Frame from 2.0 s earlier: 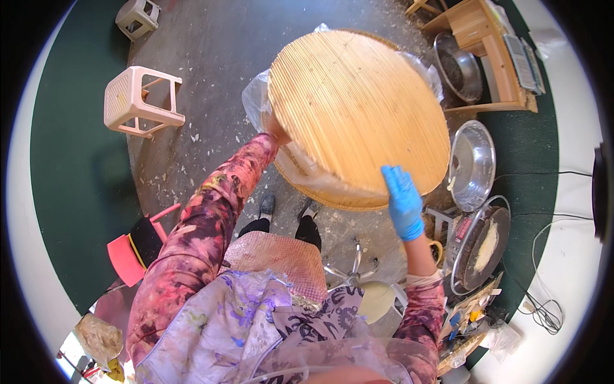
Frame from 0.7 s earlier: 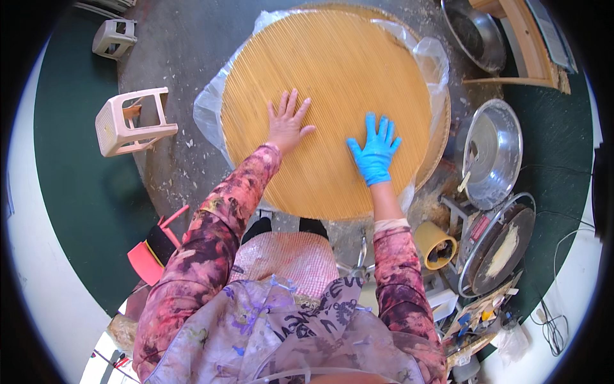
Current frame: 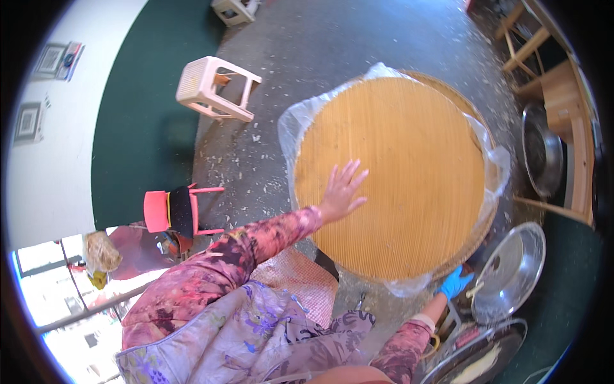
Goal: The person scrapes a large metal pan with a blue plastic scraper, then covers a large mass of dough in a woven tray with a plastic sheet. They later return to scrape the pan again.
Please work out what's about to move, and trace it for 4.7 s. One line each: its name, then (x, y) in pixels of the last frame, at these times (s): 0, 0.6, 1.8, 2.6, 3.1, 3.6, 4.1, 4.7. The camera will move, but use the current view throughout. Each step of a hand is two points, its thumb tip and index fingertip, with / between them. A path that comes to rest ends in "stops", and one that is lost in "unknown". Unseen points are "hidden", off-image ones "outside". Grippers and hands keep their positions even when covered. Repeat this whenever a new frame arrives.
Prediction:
round ribbed straw lid: (390, 178) (384, 168) (295, 44) (278, 3) stops
large woven tray: (398, 178) (395, 170) (321, 78) (306, 34) stops
clear plastic sheet: (393, 178) (392, 170) (331, 74) (323, 21) stops
left hand: (364, 200)/(365, 172) (336, 238)/(340, 216) (296, 131)/(294, 112) (279, 105)/(285, 93) (227, 160)/(225, 159) (294, 202)/(296, 197) (347, 226)/(346, 217) (419, 309)/(417, 301)
right hand: (462, 265)/(472, 268) (427, 266)/(435, 261) (343, 259)/(349, 259) (298, 259)/(306, 259) (293, 266)/(301, 263) (289, 311)/(293, 307) (335, 340)/(338, 337) outside

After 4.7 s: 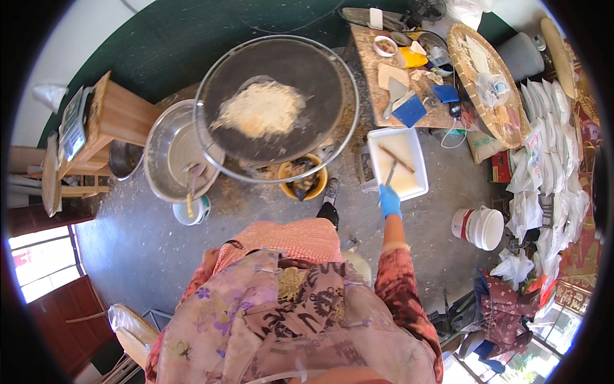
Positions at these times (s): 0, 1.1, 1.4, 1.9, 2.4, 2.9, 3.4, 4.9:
wide blue scraper: (409, 109) (393, 115) (343, 110) (288, 94) (286, 93) (277, 98) (259, 114) (500, 149)
cooked batter scrap: (260, 108) (260, 108) (260, 108) (255, 116) (257, 116) (251, 121) (233, 114) (499, 128)
left hand: (222, 251)/(221, 251) (269, 250)/(267, 252) (270, 243)/(269, 243) (258, 248)/(263, 246) (266, 252)/(266, 250) (266, 241)/(265, 242) (244, 127)/(226, 121) (345, 149)/(343, 134)
right hand: (376, 188)/(384, 186) (398, 117)/(397, 115) (343, 109)/(346, 109) (288, 95)/(294, 94) (286, 95)/(291, 94) (277, 99)/(279, 98) (258, 118)/(263, 117) (503, 144)/(503, 145)

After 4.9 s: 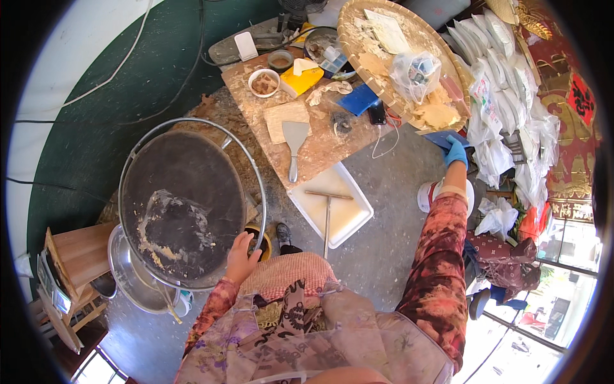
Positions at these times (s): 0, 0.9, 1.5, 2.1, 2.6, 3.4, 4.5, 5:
wide blue scraper: (444, 139) (248, 192) (185, 211) (151, 225) (209, 210) (179, 244) (148, 231) (172, 231)
left hand: (259, 252)/(251, 235) (240, 288)/(233, 278) (223, 311)/(220, 306) (229, 318)/(228, 314) stops
right hand: (447, 135)/(447, 133) (252, 199)/(254, 193) (190, 216)/(193, 209) (151, 221)/(151, 214) (212, 219)/(213, 209) (189, 251)/(188, 243) (157, 235)/(156, 232) (178, 226)/(173, 224)

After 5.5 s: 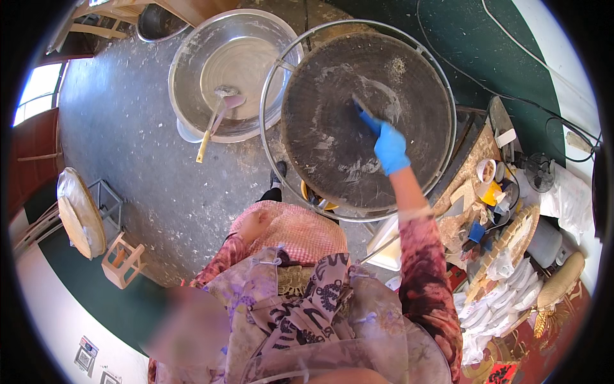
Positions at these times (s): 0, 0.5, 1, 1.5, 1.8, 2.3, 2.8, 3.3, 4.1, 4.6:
wide blue scraper: (367, 115) (425, 110) (315, 125) (344, 81) (325, 172) (361, 146) (373, 141) (397, 188) (329, 205) (413, 51)
left hand: (268, 220)/(269, 216) (269, 228)/(268, 227) (275, 221)/(274, 216) (266, 223)/(264, 217) (256, 212)/(256, 206) (252, 208)/(251, 201) (271, 219)/(267, 212) (281, 216)/(276, 209) (279, 220)/(275, 214) (274, 230)/(270, 225)
right hand: (383, 131)/(378, 122) (425, 131)/(423, 120) (318, 142)/(317, 137) (351, 99)/(349, 98) (335, 176)/(334, 166) (368, 161)/(365, 153) (383, 154)/(380, 148) (401, 196)/(399, 190) (333, 205)/(327, 199) (414, 65)/(411, 57)

